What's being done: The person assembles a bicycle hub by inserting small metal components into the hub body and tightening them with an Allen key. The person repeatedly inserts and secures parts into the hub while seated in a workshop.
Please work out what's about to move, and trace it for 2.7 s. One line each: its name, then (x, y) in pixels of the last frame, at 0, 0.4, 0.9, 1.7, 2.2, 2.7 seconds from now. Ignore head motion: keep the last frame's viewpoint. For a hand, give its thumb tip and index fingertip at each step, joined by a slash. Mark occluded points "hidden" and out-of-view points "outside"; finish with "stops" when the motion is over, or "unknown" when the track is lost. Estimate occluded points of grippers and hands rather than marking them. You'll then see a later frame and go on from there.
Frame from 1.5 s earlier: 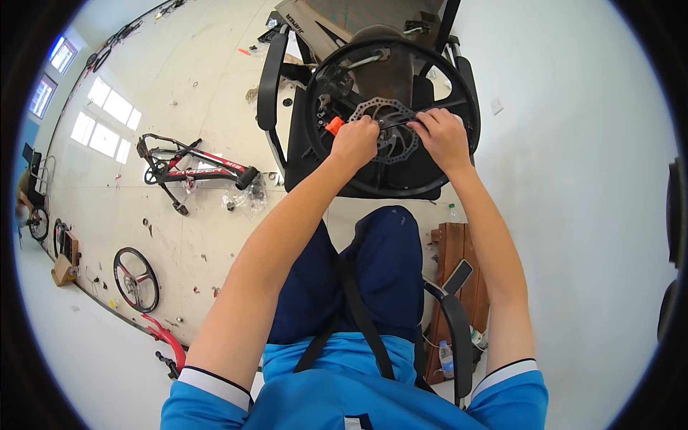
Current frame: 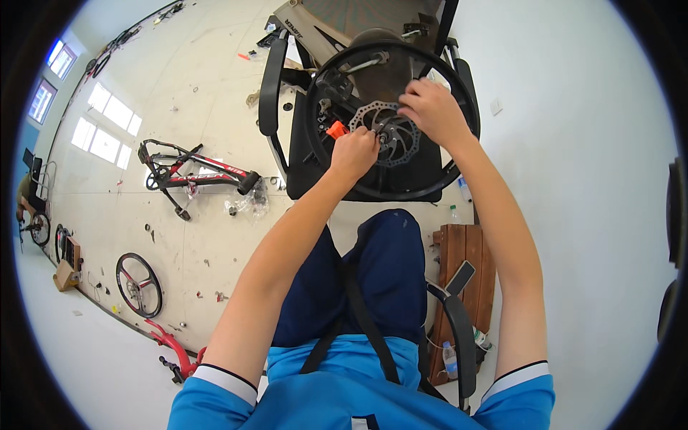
black Allen key: (388, 121) (378, 113) (375, 113) hidden hidden hidden
left hand: (377, 138)/(370, 142) (378, 135)/(370, 140) (378, 135)/(370, 138) (367, 123)/(364, 112) (387, 116)/(382, 113) (385, 110)/(375, 114)
right hand: (403, 113)/(407, 105) (386, 98)/(385, 90) (383, 98)/(381, 88) (386, 114)/(391, 91) (395, 120)/(403, 101) (398, 134)/(417, 130)

